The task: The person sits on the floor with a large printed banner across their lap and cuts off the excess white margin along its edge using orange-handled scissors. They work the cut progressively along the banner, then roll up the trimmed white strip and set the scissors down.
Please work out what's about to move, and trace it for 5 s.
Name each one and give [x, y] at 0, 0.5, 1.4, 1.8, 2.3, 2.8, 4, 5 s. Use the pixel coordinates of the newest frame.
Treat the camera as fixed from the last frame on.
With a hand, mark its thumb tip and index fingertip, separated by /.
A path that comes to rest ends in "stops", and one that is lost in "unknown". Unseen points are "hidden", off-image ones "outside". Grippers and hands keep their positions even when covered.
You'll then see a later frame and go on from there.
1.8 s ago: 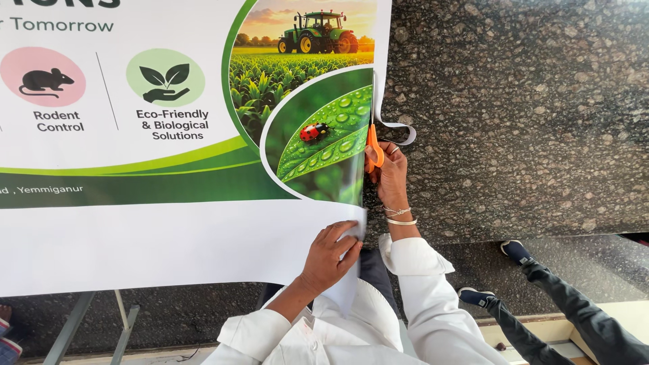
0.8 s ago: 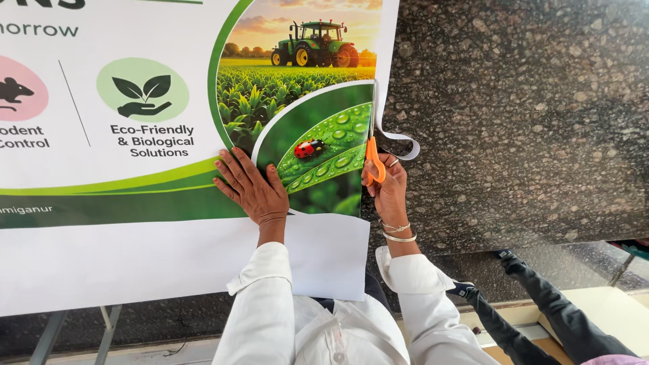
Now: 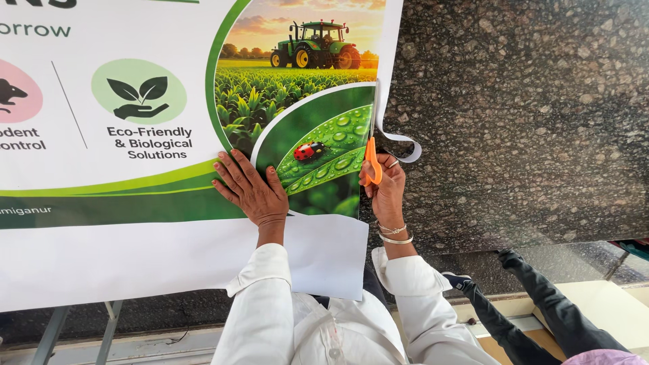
orange-handled scissors: [371, 144] [378, 141] [377, 116] [375, 105] [371, 92] [367, 82] [361, 62] [354, 35]
right hand: [369, 161]/[370, 160] [375, 157]/[376, 156] [374, 134]/[376, 135] [374, 122]/[374, 125] [370, 112]/[369, 113] [366, 102]/[365, 103] [358, 83]/[359, 83] [351, 54]/[352, 58]

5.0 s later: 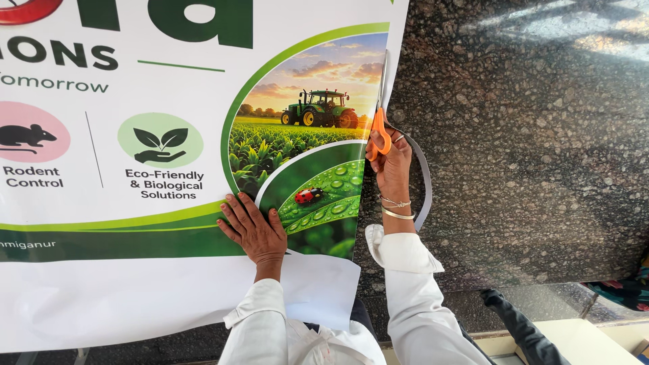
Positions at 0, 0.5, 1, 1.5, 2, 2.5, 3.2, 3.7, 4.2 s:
orange-handled scissors: [379, 116] [379, 107] [380, 94] [380, 85] [380, 77] [381, 68] [384, 49] [385, 39] [385, 29]
right hand: [377, 131]/[375, 132] [376, 124]/[375, 124] [378, 111]/[376, 109] [377, 100]/[376, 101] [378, 94]/[376, 93] [380, 83]/[379, 83] [384, 65]/[382, 70] [383, 54]/[382, 61] [384, 45]/[383, 52]

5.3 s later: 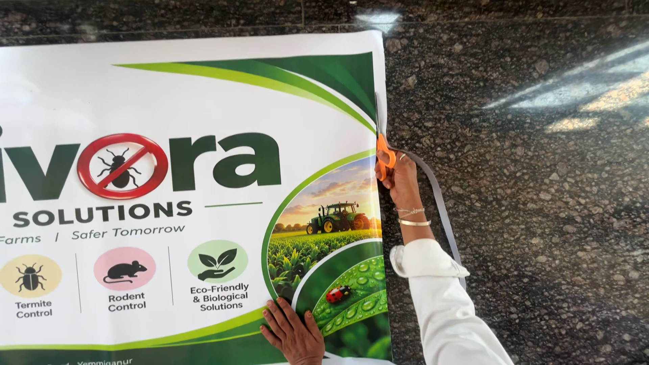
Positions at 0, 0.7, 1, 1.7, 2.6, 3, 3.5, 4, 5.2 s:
orange-handled scissors: [381, 140] [378, 131] [377, 129] [375, 115] [375, 107] [374, 100] [372, 94] [371, 87] [370, 74]
right hand: [381, 151]/[381, 154] [377, 140]/[379, 146] [376, 138]/[377, 143] [374, 121]/[376, 128] [372, 112]/[374, 117] [371, 104]/[374, 111] [369, 97]/[372, 104] [368, 91]/[372, 98] [365, 77]/[368, 82]

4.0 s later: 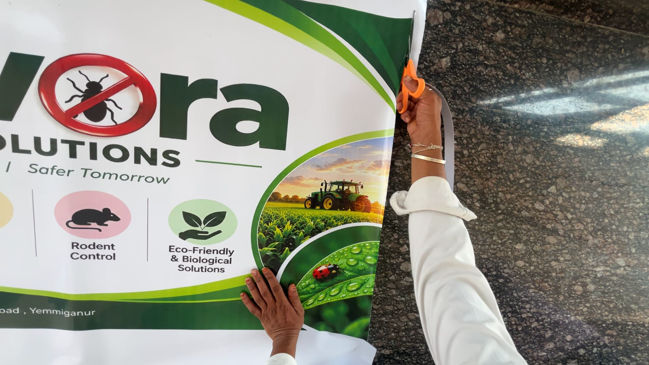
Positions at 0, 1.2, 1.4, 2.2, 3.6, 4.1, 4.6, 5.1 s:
orange-handled scissors: [410, 67] [412, 52] [413, 47] [370, 140] [356, 260] outside outside outside
large printed banner: [199, 176] [199, 176] [199, 176] [199, 176] [199, 176] [307, 341] [309, 345] [313, 349]
right hand: [406, 71]/[406, 80] [406, 54]/[407, 60] [409, 46]/[407, 56] [365, 154]/[388, 131] [346, 276]/[355, 260] outside outside outside

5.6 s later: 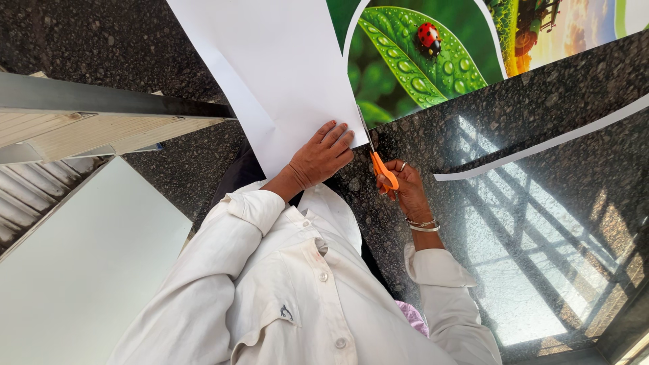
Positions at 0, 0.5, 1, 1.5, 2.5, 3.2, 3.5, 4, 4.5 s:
orange-handled scissors: [375, 157] [374, 158] [375, 157] [372, 156] [368, 147] [363, 139] [363, 136] [359, 125] [364, 124]
large printed banner: [355, 63] [355, 65] [355, 64] [355, 65] [352, 64] [352, 63] [351, 57] [362, 27] [372, 28]
left hand: [344, 156]/[345, 153] [343, 156]/[344, 153] [343, 158]/[344, 155] [341, 161]/[342, 158] [340, 165]/[340, 163] stops
right hand: [380, 173]/[381, 170] [378, 174]/[380, 170] [377, 172]/[379, 169] [376, 172]/[378, 168] [370, 165]/[373, 161] [366, 156]/[369, 152] [365, 152]/[368, 149] [363, 143]/[366, 140] [370, 139]/[371, 140]

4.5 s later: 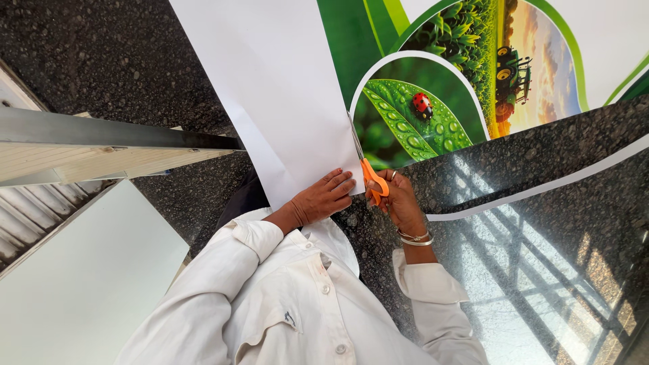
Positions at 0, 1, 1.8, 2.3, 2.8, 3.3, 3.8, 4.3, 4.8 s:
orange-handled scissors: [366, 165] [364, 157] [366, 156] [365, 147] [365, 146] [362, 143] [361, 138] [361, 133] [359, 128]
large printed banner: [375, 83] [390, 56] [392, 65] [395, 67] stops
right hand: [371, 179]/[372, 179] [368, 172]/[370, 169] [371, 173]/[372, 169] [368, 164]/[370, 163] [368, 163]/[371, 160] [365, 161]/[369, 157] [362, 156]/[368, 152] [362, 151]/[368, 147] [362, 145]/[367, 143]

